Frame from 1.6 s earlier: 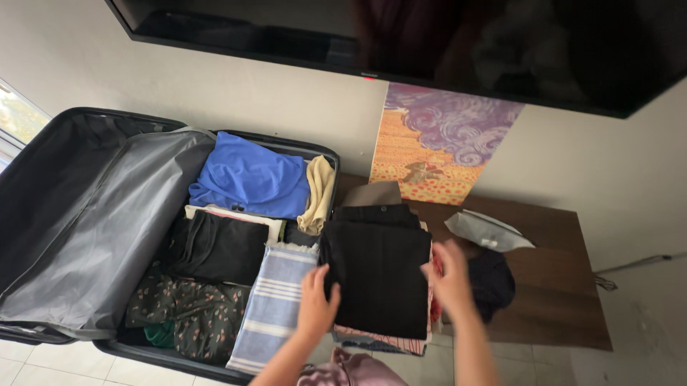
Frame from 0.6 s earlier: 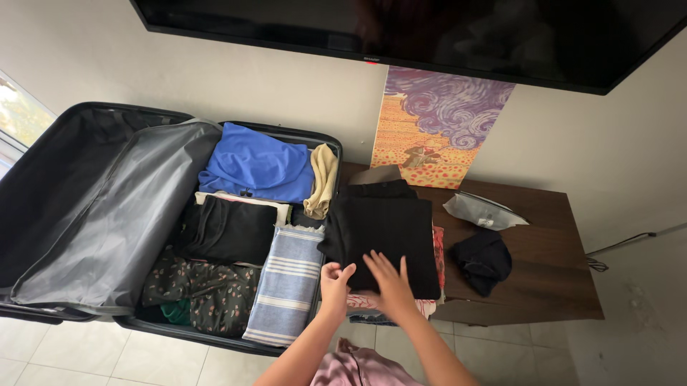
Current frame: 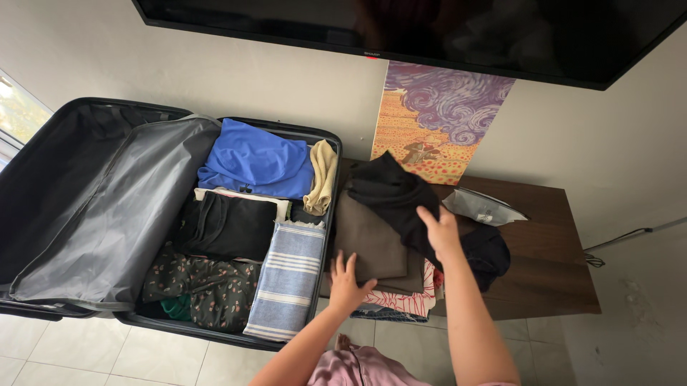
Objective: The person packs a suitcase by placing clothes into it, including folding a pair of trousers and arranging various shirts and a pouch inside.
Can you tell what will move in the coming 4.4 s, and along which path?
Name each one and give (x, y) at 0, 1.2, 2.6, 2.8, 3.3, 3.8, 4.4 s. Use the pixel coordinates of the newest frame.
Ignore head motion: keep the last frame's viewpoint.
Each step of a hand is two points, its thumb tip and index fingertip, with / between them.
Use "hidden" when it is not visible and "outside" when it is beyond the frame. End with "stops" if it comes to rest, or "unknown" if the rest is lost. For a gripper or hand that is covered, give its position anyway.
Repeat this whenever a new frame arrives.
folded black garment: (399, 199) (350, 243) (236, 180) (247, 147) (258, 163) (257, 166) (261, 160)
left hand: (372, 283)/(351, 255) (336, 210)/(368, 199) (138, 171)/(177, 162) (184, 151)/(202, 150) (222, 172)/(205, 162) (228, 177)/(217, 172) (240, 186)/(220, 163)
right hand: (420, 209)/(420, 202) (401, 308)/(417, 273) (283, 181)/(282, 174) (274, 141)/(276, 133) (282, 168)/(304, 150) (241, 159)/(261, 136) (314, 192)/(319, 179)

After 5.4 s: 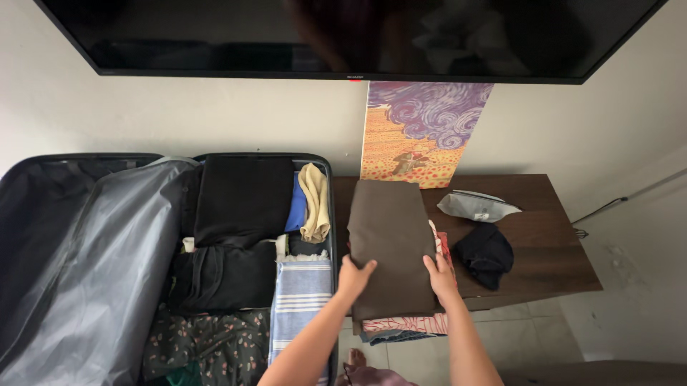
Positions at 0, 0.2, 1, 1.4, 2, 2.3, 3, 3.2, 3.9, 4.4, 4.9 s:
brown trousers: (391, 249) (389, 252) (391, 253) (384, 257) (374, 256) (381, 253) (400, 352) outside outside outside outside
left hand: (375, 262)/(350, 254) (370, 261)/(349, 255) (373, 250)/(378, 253) (361, 272)/(360, 269) (357, 240)/(350, 237) (362, 240)/(357, 228) (393, 384)/(393, 349) outside outside outside outside
right hand: (426, 257)/(428, 254) (425, 257)/(425, 255) (424, 258)/(423, 255) (420, 258)/(435, 245) (402, 252)/(412, 244) (424, 229)/(414, 232) (418, 381)/(420, 352) outside outside outside outside

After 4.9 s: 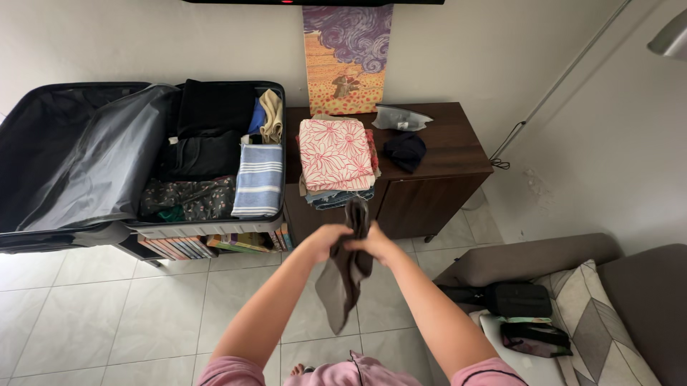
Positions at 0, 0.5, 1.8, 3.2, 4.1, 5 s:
brown trousers: (348, 263) (348, 284) (333, 227) (362, 222) (347, 225) (350, 218)
left hand: (349, 229)/(352, 234) (330, 256)/(327, 258) (296, 195)/(308, 184) (318, 205)/(320, 183) (339, 184)/(334, 175) (355, 178)/(342, 177)
right hand: (346, 246)/(357, 226) (379, 249)/(382, 238) (372, 192)/(371, 179) (384, 200)/(391, 163) (371, 174)/(385, 150) (353, 180)/(369, 170)

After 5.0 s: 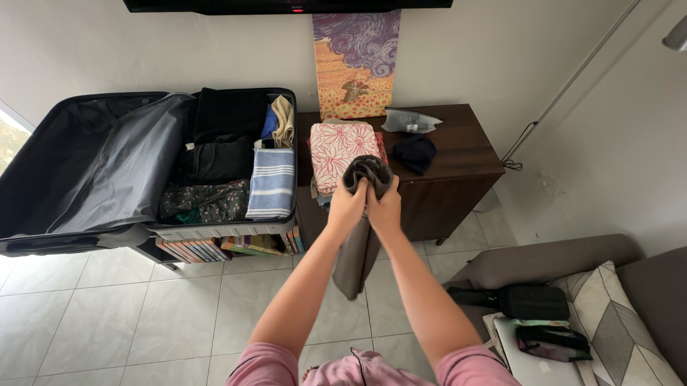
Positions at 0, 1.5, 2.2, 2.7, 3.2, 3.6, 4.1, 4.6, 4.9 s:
brown trousers: (361, 220) (348, 133) (283, 111) (255, 77) (226, 14) (310, 134) (315, 148) (324, 163) (317, 156)
left hand: (365, 180)/(353, 180) (368, 210)/(359, 197) (320, 181)/(306, 181) (270, 185)/(262, 183) (174, 123)/(172, 119) (231, 176)/(233, 171) (215, 178)/(214, 177) (193, 184)/(178, 189) (215, 179)/(216, 197)
right hand: (364, 182)/(378, 172) outside (323, 31)/(347, 3) (345, 6)/outside outside (403, 98)/(414, 92) (419, 128)/(416, 129) (421, 135)/(414, 135) (418, 133)/(409, 131)

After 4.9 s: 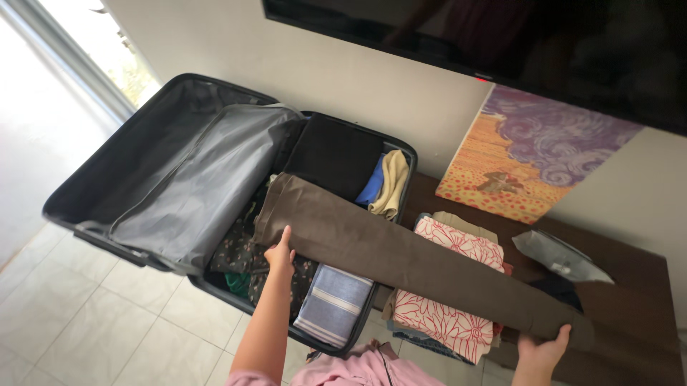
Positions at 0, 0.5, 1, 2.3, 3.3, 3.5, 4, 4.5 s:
brown trousers: (413, 263) (414, 259) (416, 256) (404, 255) (368, 234) (410, 240) (402, 249) (408, 253)
left hand: (288, 227)/(281, 240) (286, 218)/(290, 218) (289, 212)/(286, 217) (282, 215)/(286, 205) (306, 217)/(310, 214) (403, 263)/(423, 233) (412, 291)/(433, 265) (373, 237)/(361, 235)
right hand: (578, 320)/(560, 300) (568, 321)/(556, 303) (568, 319)/(551, 300) (546, 281)/(596, 299) (372, 244)/(381, 223) (384, 244)/(395, 224) (446, 259)/(441, 248) (420, 266)/(414, 245)

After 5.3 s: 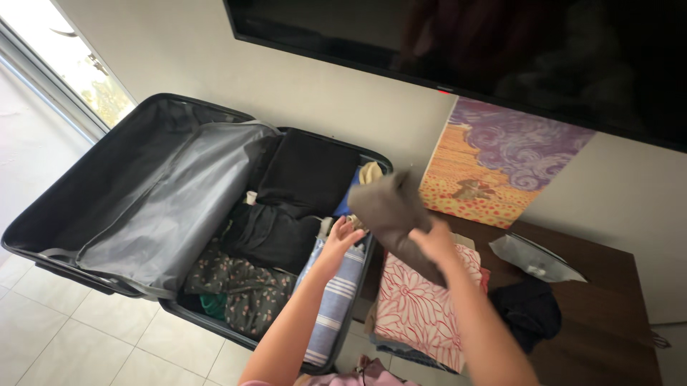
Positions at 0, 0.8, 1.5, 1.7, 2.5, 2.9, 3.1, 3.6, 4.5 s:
brown trousers: (395, 220) (299, 152) (308, 159) (306, 154) (309, 162) stops
white garment with red flower print: (421, 302) (421, 302) (421, 302) (421, 302) (421, 302) (421, 302) (442, 275) (522, 293) (471, 294)
red patterned garment: (484, 281) (484, 281) (484, 281) (484, 281) (484, 281) (484, 281) (484, 281) (432, 285) (409, 279)
left hand: (359, 231)/(344, 217) (307, 163)/(312, 163) (302, 179)/(298, 186) (293, 143)/(290, 126) (294, 150)/(282, 134) (364, 240)/(367, 225) (401, 268)/(401, 256) (411, 280)/(399, 270) (428, 283)/(427, 270)
right hand: (412, 231)/(416, 218) (301, 143)/(306, 129) (298, 171)/(311, 151) (311, 165)/(323, 148) (317, 167)/(330, 151) (390, 238)/(422, 224) (398, 275)/(426, 261) (531, 297)/(516, 286) (434, 279)/(441, 263)

